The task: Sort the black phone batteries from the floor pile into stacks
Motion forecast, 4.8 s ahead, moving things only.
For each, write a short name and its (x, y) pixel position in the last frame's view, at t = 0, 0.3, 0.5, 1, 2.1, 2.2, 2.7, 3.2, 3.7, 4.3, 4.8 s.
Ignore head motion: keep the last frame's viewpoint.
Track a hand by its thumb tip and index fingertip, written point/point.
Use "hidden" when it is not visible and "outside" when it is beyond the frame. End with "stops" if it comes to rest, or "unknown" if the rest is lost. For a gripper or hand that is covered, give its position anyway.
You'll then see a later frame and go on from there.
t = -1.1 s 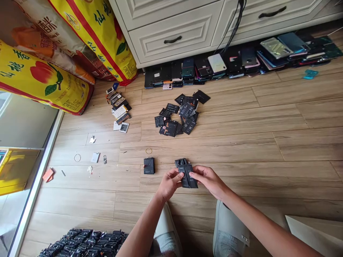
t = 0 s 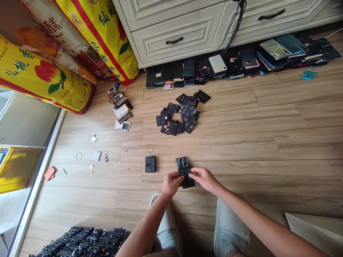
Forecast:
black dual-cell phone battery: (186, 178) (186, 173) (189, 174) (205, 172) (205, 168) (204, 169) (188, 173) (186, 172) (186, 166) (184, 166) (183, 165)
left hand: (187, 176)/(185, 177) (183, 171)/(181, 170) (182, 175)/(183, 175) (183, 177)/(188, 158) (181, 172)/(183, 169) (184, 171)/(182, 170) (185, 175)/(188, 170) (188, 171)/(187, 169) (180, 171)/(182, 169) (181, 170)/(180, 164) (184, 167)/(185, 166)
right hand: (188, 174)/(190, 176) (188, 169)/(189, 169) (190, 171)/(192, 171) (204, 168)/(204, 170) (207, 165)/(206, 164) (206, 166)/(202, 164) (191, 169)/(190, 167) (191, 171)/(188, 168) (189, 164)/(187, 164) (189, 163)/(185, 162) (190, 168)/(186, 165)

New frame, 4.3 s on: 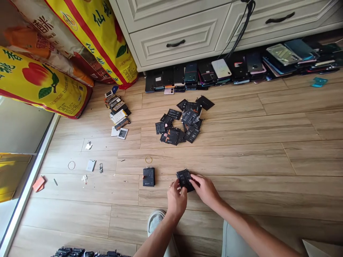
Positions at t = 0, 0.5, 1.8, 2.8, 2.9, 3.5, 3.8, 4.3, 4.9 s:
square black phone battery: hidden hidden (171, 138) (174, 139) (174, 138) (177, 136) (178, 137) (180, 158) (179, 179)
black phone battery with printed label: hidden hidden hidden hidden hidden (182, 136) (183, 137) (188, 151) (189, 171)
left hand: (183, 187)/(182, 179) (186, 184)/(187, 182) (176, 188)/(173, 181) (173, 184)/(173, 180) (172, 179)/(173, 178) (179, 143)/(172, 134) (177, 142)/(175, 137) (179, 159)/(176, 158) (177, 181)/(176, 177)
right hand: (191, 179)/(187, 177) (193, 184)/(188, 179) (173, 144)/(173, 134) (172, 146)/(180, 137) (174, 144)/(182, 137) (180, 144)/(186, 137) (181, 144)/(185, 136) (186, 156)/(183, 158) (188, 177)/(187, 183)

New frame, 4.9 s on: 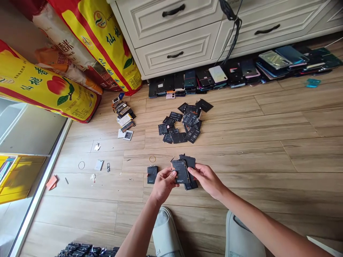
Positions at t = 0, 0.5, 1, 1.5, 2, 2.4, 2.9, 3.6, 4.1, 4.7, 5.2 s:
square black phone battery: (180, 171) (180, 168) (181, 170) (175, 175) (174, 175) (174, 176) (177, 175) (178, 178) (180, 180) (179, 183) (180, 178)
black phone battery with printed label: (189, 163) (188, 163) (191, 162) (194, 166) (199, 173) (194, 173) (190, 178) (190, 178) (190, 179) (188, 180) (187, 179)
left hand: (177, 172)/(177, 170) (186, 174)/(180, 171) (183, 171)/(177, 174) (176, 174)/(169, 174) (175, 174)/(170, 172) (173, 173)/(171, 174) (176, 171)/(176, 172) (172, 169)/(177, 173) (175, 171)/(178, 176) (176, 169)/(178, 178) (178, 173)/(178, 174)
right hand: (187, 167)/(187, 174) (186, 168)/(193, 178) (191, 165)/(193, 173) (193, 166)/(193, 168) (198, 161)/(187, 172) (190, 171)/(184, 171) (190, 173)/(187, 171) (189, 175)/(186, 172) (188, 175)/(186, 174) (186, 176)/(184, 175) (188, 177)/(186, 170)

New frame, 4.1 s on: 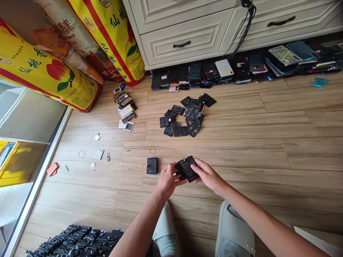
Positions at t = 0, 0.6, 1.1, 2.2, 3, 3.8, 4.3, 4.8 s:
square black phone battery: (180, 170) (179, 172) (180, 168) (179, 168) (174, 170) (152, 162) stops
black phone battery with printed label: (190, 168) (188, 170) (187, 169) (181, 167) (175, 168) (152, 161) stops
left hand: (176, 160)/(179, 166) (177, 159)/(178, 168) (179, 162)/(178, 164) (184, 166)/(178, 165) (183, 170)/(178, 169) (155, 165)/(149, 164) stops
right hand: (189, 165)/(186, 164) (187, 166)/(184, 165) (188, 167)/(186, 160) (185, 170)/(186, 173) (178, 177)/(178, 175) (190, 165)/(190, 168) (193, 153)/(193, 155) (192, 128)/(197, 131)

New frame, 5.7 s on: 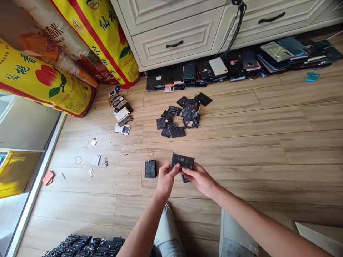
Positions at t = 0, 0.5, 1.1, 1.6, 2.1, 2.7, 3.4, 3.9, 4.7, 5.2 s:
long black phone battery: (183, 162) (182, 171) (183, 180) (187, 174) (185, 171) stops
black dual-cell battery with white print: (178, 132) (178, 132) (178, 132) (178, 132) (178, 132) (178, 132) (181, 140) (182, 153) (187, 186) (185, 188)
left hand: (179, 164)/(180, 165) (180, 167)/(182, 167) (182, 180)/(179, 182) (184, 176)/(182, 178) (181, 172)/(180, 175) (179, 169)/(178, 172) (174, 170)/(175, 175) (173, 156)/(170, 156) (186, 184)/(184, 186) (184, 188)/(183, 191)
right hand: (183, 168)/(182, 164) (184, 166)/(184, 171) (187, 178)/(194, 189) (192, 174)/(192, 176) (192, 171)/(193, 174) (191, 150)/(190, 153) (183, 137)/(185, 139) (184, 151)/(184, 149) (189, 181)/(189, 186) (186, 185)/(189, 191)

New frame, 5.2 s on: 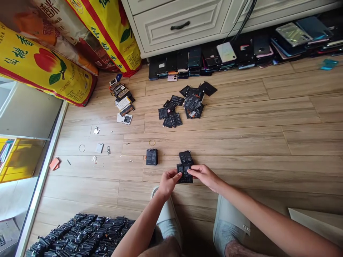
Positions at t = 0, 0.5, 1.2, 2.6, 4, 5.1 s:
black dual-cell battery with white print: (185, 173) (187, 176) (190, 173) (188, 159) stops
left hand: (184, 173)/(183, 176) (188, 175)/(186, 178) (188, 172)/(188, 174) (186, 159)/(181, 162) (172, 158)/(172, 166) (179, 165)/(177, 172)
right hand: (186, 170)/(189, 177) (188, 172)/(199, 178) (191, 168)/(190, 174) (192, 158)/(192, 157) (194, 103)/(185, 102) (199, 103)/(192, 102)

